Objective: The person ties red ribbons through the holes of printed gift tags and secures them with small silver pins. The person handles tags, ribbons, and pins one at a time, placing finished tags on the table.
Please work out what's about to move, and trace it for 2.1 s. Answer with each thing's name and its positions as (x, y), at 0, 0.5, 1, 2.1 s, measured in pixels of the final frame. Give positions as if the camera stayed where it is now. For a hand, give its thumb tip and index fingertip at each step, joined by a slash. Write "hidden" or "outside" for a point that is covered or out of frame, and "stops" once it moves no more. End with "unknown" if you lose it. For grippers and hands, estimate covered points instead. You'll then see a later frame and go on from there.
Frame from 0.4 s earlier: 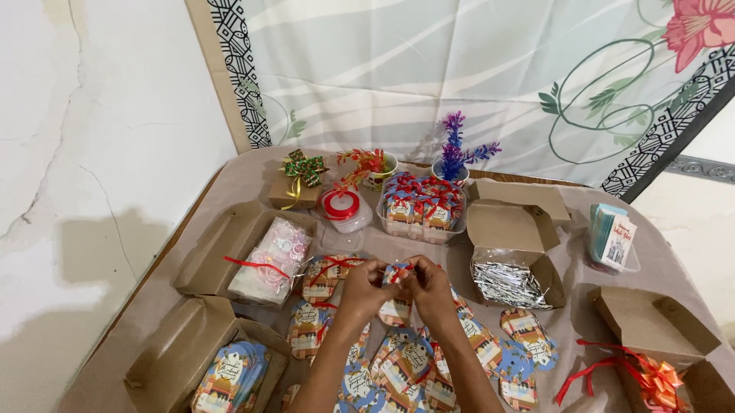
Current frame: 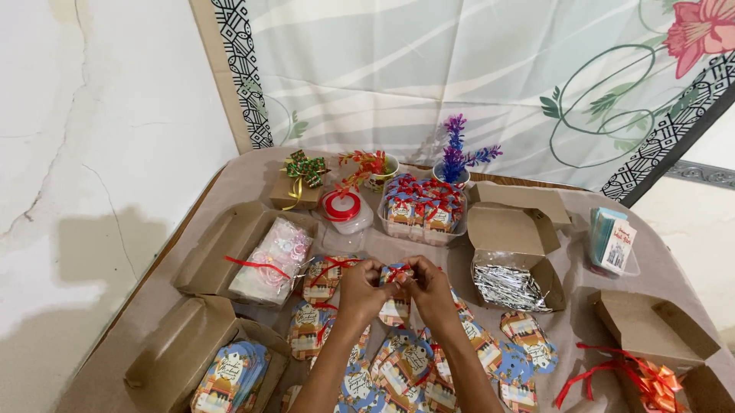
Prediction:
printed gift tag with red ribbon bow: (396, 295) (392, 282) (394, 272) (384, 253)
left hand: (396, 288)/(393, 274) (393, 287)/(380, 262) (387, 275)/(382, 280) (372, 263)/(376, 264)
right hand: (397, 276)/(395, 267) (401, 282)/(400, 284) (400, 271)/(403, 276) (392, 255)/(396, 253)

